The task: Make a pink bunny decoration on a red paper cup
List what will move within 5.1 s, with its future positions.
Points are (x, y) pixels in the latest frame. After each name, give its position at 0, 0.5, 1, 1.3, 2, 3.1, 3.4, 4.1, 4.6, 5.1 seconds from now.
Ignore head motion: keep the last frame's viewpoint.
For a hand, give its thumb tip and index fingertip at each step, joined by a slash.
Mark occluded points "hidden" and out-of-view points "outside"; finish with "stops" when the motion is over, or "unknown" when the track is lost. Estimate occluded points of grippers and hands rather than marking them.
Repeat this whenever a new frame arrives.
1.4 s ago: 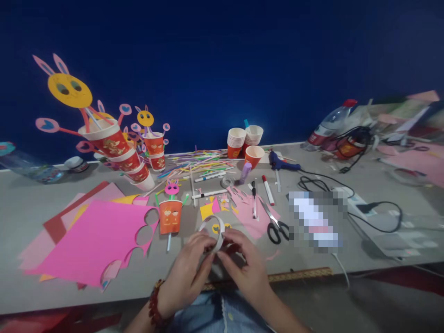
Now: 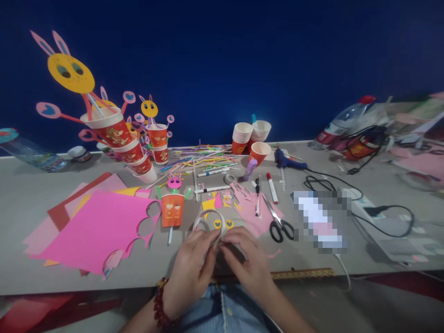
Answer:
white double-sided tape roll: (209, 228) (209, 231) (209, 248) (207, 253) stops
small yellow paper circle with heart: (229, 224) (229, 224) (229, 224) (229, 224) (232, 226) (223, 238) (217, 237) (218, 235) stops
left hand: (212, 248)/(222, 233) (211, 250)/(224, 236) (205, 266)/(219, 253) (207, 278)/(222, 272) (217, 241)/(222, 232) (218, 236)/(220, 231) (216, 236)/(218, 231) (215, 236)/(219, 230) (212, 231)/(214, 234) (215, 233)/(213, 237)
right hand: (226, 248)/(222, 244) (225, 245)/(223, 249) (244, 229)/(240, 222) (238, 229)/(225, 213) (235, 232)/(229, 207) (223, 243)/(230, 215) (222, 248)/(226, 216) (225, 236)/(221, 238) (228, 234)/(220, 233) (227, 236)/(217, 236)

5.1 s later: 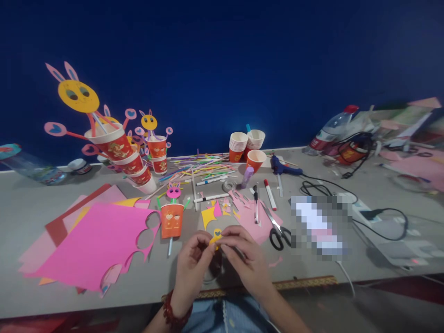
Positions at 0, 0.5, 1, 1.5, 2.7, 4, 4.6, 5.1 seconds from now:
white double-sided tape roll: (207, 265) (207, 265) (208, 263) (208, 248) (208, 225) (204, 226) (203, 260) (203, 260)
small yellow paper circle with heart: (216, 240) (219, 243) (235, 237) stops
left hand: (215, 242)/(213, 246) (218, 245)/(217, 251) (216, 267)/(214, 247) (208, 265)/(212, 266) (213, 238)/(218, 235) (198, 241)/(206, 235) (217, 242)/(217, 236) (217, 237)/(222, 234)
right hand: (226, 245)/(217, 245) (226, 243)/(228, 248) (240, 232)/(242, 237) (228, 251)/(224, 245) (224, 232)/(223, 230) (246, 219)/(248, 223) (232, 223)/(232, 224) (237, 226)/(236, 225)

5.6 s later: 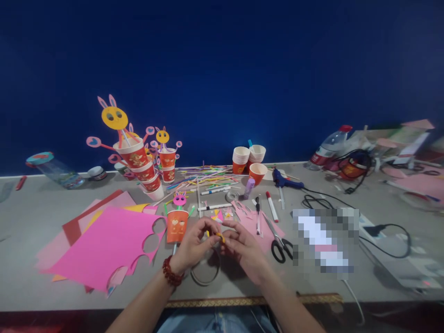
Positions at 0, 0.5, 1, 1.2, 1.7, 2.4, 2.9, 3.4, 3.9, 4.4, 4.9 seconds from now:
small yellow paper circle with heart: (221, 238) (220, 232) (219, 234) (219, 235) (219, 235) (220, 236) (216, 219) (218, 213) (216, 220) stops
left hand: (219, 236)/(216, 234) (216, 235)/(216, 235) (214, 234)/(216, 239) (214, 234)/(215, 240) (215, 235)/(218, 240) (216, 236)/(216, 240) (215, 221)/(214, 225) (215, 216)/(215, 221) (213, 220)/(216, 224) stops
right hand: (225, 238)/(223, 225) (224, 235)/(231, 218) (224, 234)/(226, 239) (222, 233)/(225, 238) (223, 232)/(226, 237) (223, 233)/(227, 220) (222, 217)/(222, 207) (224, 214)/(224, 215) (221, 219)/(216, 220) (221, 219)/(217, 222) (223, 218)/(221, 221)

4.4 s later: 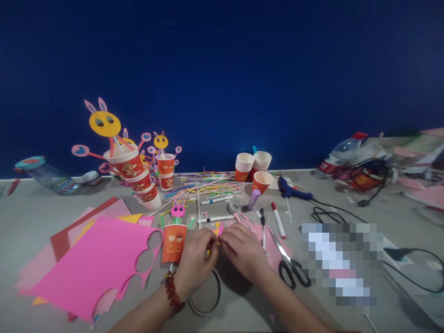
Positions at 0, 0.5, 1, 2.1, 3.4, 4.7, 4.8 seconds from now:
small yellow paper circle with heart: (218, 238) (219, 239) (220, 241) (220, 241) (222, 238) (225, 234) (227, 235)
left hand: (214, 243)/(218, 246) (215, 242)/(217, 246) (219, 243)/(216, 245) (214, 245)/(220, 238) (216, 238)/(220, 234) unknown
right hand: (223, 240)/(219, 243) (226, 238)/(224, 242) (228, 231)/(226, 231) (227, 240)/(230, 245) (229, 236)/(232, 242) (230, 233)/(233, 238) (231, 232)/(235, 237)

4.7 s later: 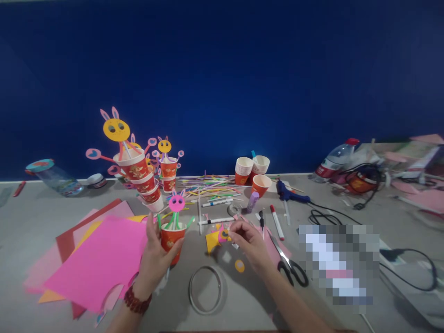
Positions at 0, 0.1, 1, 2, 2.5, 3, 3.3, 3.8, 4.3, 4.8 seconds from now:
small yellow paper circle with heart: (225, 233) (227, 233) (237, 222) (234, 226) (234, 227) (233, 226) (234, 225) stops
right hand: (230, 232)/(233, 237) (231, 230)/(234, 236) (240, 220)/(244, 225) (238, 222)/(241, 227) (235, 223)/(239, 226) (234, 223)/(239, 224) (232, 225)/(237, 218) (232, 225)/(236, 215) stops

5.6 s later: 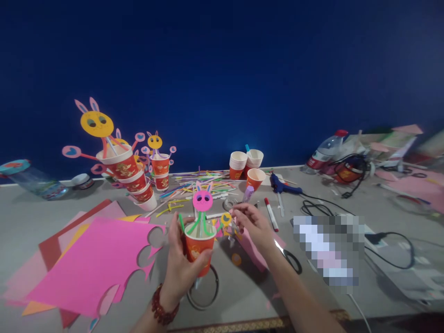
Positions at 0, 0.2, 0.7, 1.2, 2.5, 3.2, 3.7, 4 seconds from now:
red paper cup with pink bunny: (200, 249) (192, 248) (176, 252) (181, 246) (179, 240) stops
small yellow paper circle with heart: (237, 260) (237, 260) (235, 262) (213, 260) (207, 236) stops
small yellow paper circle with heart: (226, 219) (217, 215) (200, 221) stops
left hand: (205, 245)/(177, 213) (199, 242)/(170, 211) (184, 243)/(158, 217) (184, 238)/(167, 215) (207, 244)/(211, 245) (206, 246)/(211, 248) stops
right hand: (236, 211)/(233, 209) (228, 225)/(226, 226) (245, 263)/(237, 260) (218, 260)/(220, 256) (215, 242)/(210, 240) (216, 244)/(209, 240) (216, 244)/(211, 244) (216, 244)/(210, 243)

